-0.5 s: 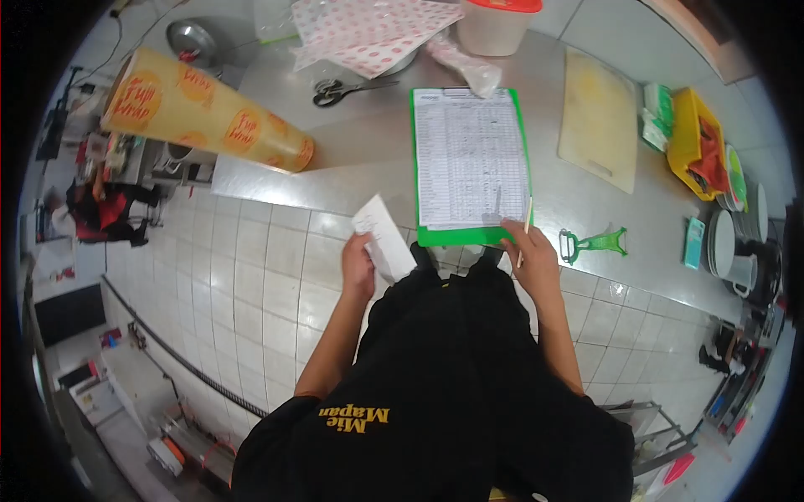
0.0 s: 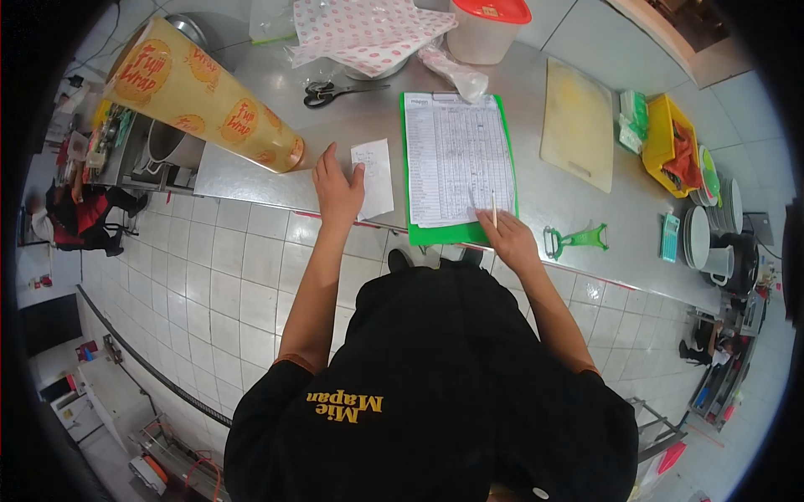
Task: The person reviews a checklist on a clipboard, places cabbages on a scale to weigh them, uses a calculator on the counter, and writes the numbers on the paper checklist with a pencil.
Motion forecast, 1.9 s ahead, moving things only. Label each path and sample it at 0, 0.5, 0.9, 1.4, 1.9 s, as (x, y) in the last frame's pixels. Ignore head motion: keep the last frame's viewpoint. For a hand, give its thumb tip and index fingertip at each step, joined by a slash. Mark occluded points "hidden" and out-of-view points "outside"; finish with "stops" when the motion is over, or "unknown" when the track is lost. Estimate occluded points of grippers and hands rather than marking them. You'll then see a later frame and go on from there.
pale pencil: (494, 211) (532, 190) (521, 188) (528, 162) (509, 165)
printed checklist sheet: (459, 159) (459, 145) (470, 89) (458, 59) (450, 59)
left hand: (357, 164)/(341, 149) (429, 192)/(432, 181) (426, 89)/(419, 83) (419, 40)/(410, 29) (409, 46)/(396, 41)
right hand: (491, 231)/(482, 209) (506, 199)/(509, 182) (520, 202)/(516, 188) (513, 143)/(515, 149) (501, 145)/(509, 149)

